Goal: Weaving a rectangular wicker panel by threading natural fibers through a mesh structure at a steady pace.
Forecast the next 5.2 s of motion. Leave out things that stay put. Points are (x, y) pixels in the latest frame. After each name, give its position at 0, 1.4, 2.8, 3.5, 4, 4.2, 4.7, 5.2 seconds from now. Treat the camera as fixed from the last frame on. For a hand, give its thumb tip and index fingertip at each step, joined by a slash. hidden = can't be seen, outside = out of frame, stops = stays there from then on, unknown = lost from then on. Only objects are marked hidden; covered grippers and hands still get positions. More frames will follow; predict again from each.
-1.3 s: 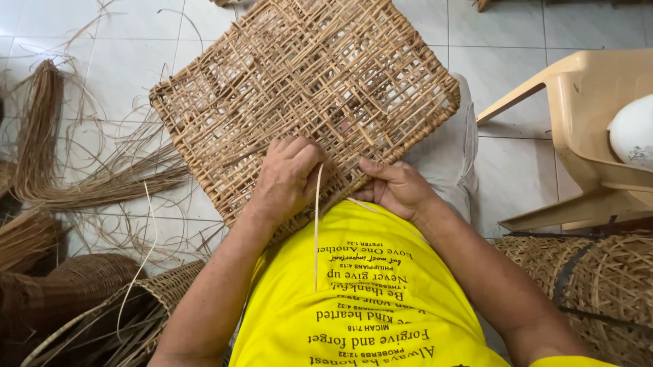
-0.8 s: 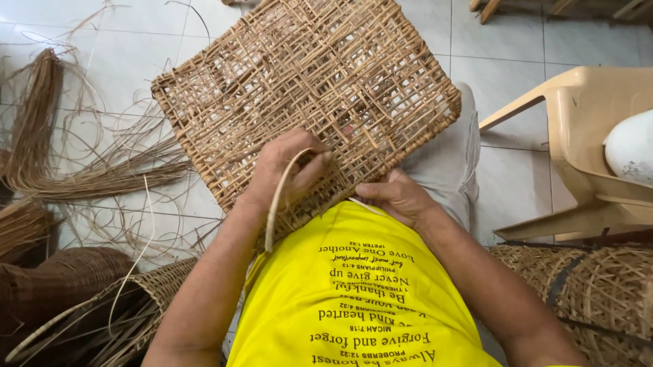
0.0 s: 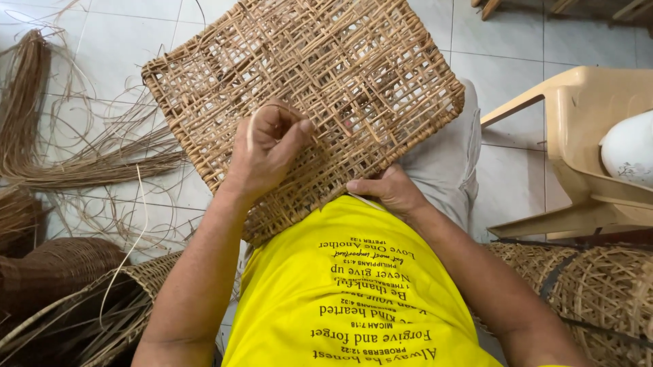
thin pale weaving strand: (260, 110) (304, 101) (382, 111) (386, 226) (380, 217) (386, 214) (399, 214) (398, 217)
left hand: (307, 122)/(305, 132) (348, 193)/(316, 186) (359, 190)/(321, 178) (357, 186)/(327, 173) (357, 184)/(335, 176) stops
right hand: (349, 192)/(347, 171) (324, 126)/(319, 132) (369, 139)/(367, 130) (368, 178)/(361, 177) (351, 176)/(345, 178) (355, 185)/(344, 186) (359, 190)/(353, 188) (363, 196)/(354, 192)

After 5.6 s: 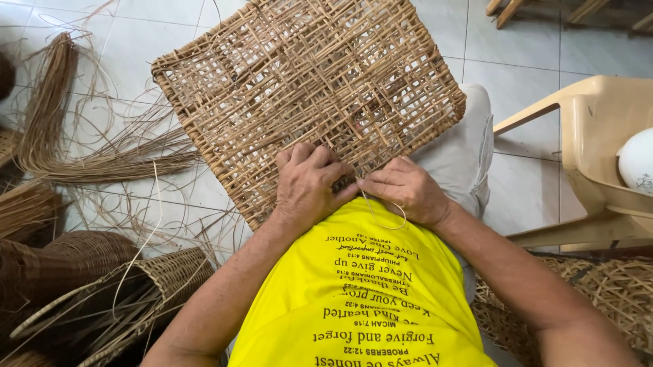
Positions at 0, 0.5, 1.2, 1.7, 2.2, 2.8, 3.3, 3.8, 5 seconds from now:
rectangular woven wicker panel: (309, 94) (312, 88) (326, 98) (311, 90) (311, 93) (309, 93) (308, 92) (305, 92) (317, 92)
thin pale weaving strand: (403, 215) (382, 193) (384, 194) (386, 184) (388, 182) (384, 185) (376, 197) (383, 199) (382, 182)
right hand: (368, 191)/(361, 188) (367, 194)/(360, 186) (372, 195)/(368, 187) (379, 204)/(375, 209) (375, 194)/(372, 190) (392, 192)/(378, 189) (363, 192)/(362, 194) (373, 198)/(376, 203) (364, 176)/(363, 175)

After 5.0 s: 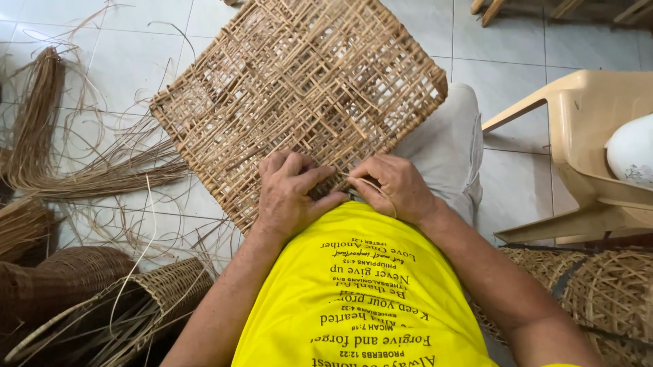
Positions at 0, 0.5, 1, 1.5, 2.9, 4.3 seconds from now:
thin pale weaving strand: (369, 185) (366, 196) (363, 194) (363, 193) (366, 200) (367, 201)
left hand: (346, 194)/(331, 172) (350, 196)/(332, 172) (351, 197)/(333, 173) (351, 197)/(334, 173) (336, 174)/(328, 174) (333, 184)/(332, 175)
right hand: (351, 179)/(350, 178) (359, 195)/(362, 197) (363, 199)/(366, 203) (364, 197)/(368, 202) (359, 199)/(369, 205) (361, 198)/(372, 205)

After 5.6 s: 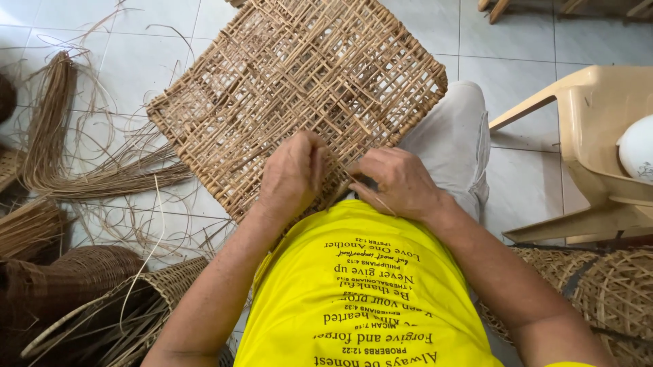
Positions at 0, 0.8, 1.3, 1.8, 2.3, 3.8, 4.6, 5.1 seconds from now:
thin pale weaving strand: (352, 180) (251, 105) (307, 179) (285, 160) (257, 133) (264, 110) (326, 145) (346, 164)
left hand: (323, 149)/(322, 152) (209, 50)/(210, 47) (322, 144)/(320, 139) (318, 130)/(315, 133) (315, 129)/(311, 132) (313, 130)/(311, 133) (288, 112)/(275, 98) (315, 134)/(304, 120)
right hand: (350, 181)/(353, 177) (363, 178)/(344, 164) (352, 184)/(345, 164) (349, 183)/(347, 167) (355, 176)/(344, 165) (324, 143)/(312, 125) (344, 145)/(318, 129) (323, 152)/(319, 141)

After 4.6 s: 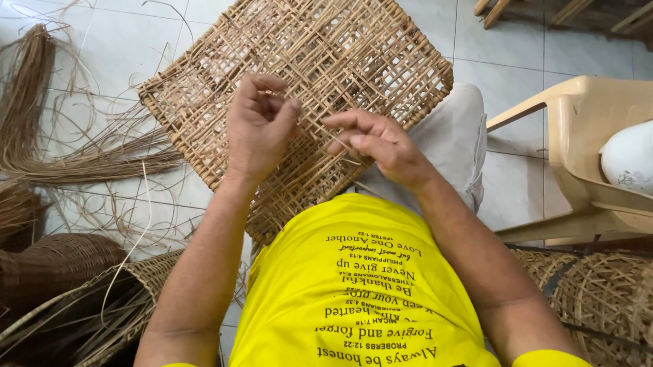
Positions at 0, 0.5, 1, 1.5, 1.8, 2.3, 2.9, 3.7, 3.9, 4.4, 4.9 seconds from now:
thin pale weaving strand: (332, 138) (351, 158) (373, 182) (382, 165) (380, 168) (375, 175) (372, 182) (351, 186) (353, 189) (368, 192) (370, 193)
left hand: (295, 101)/(282, 86) (321, 126)/(310, 111) (323, 180)/(323, 164) (318, 172)/(315, 167) (316, 172)/(309, 172) (318, 176)/(312, 171) (319, 177)/(314, 169) (320, 158)/(313, 161) (315, 160)/(308, 162) (325, 160)/(322, 158) (320, 155)/(318, 159)
right hand: (350, 139)/(324, 121) (329, 145)/(325, 133) (359, 158)/(352, 158) (376, 138)/(367, 144) (371, 141)/(364, 149) (361, 147)/(358, 158) (364, 153)/(355, 159) (367, 173)/(355, 168) (369, 172)/(355, 170) (368, 164)/(359, 163) (363, 165)/(360, 165)

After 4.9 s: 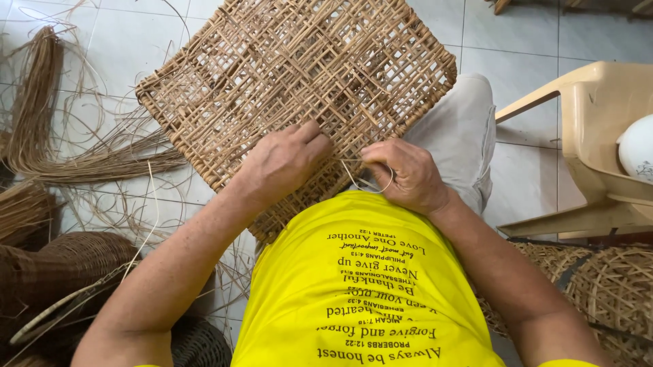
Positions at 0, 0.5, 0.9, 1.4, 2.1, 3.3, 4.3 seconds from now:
thin pale weaving strand: (371, 191) (370, 190) (349, 183) (349, 183) (350, 184) (341, 175) (265, 95)
left hand: (320, 153)/(318, 156) (321, 175)/(312, 173) (312, 173)/(316, 171) (322, 164)/(322, 160) (319, 160)/(317, 154) (316, 144)/(310, 139) (216, 8)/(215, 9)
right hand: (364, 162)/(360, 162) (360, 164)/(355, 168) (354, 171)/(349, 173) (358, 168)/(350, 171) (362, 167)/(356, 168) (341, 167)/(338, 164) (323, 164)/(335, 160)

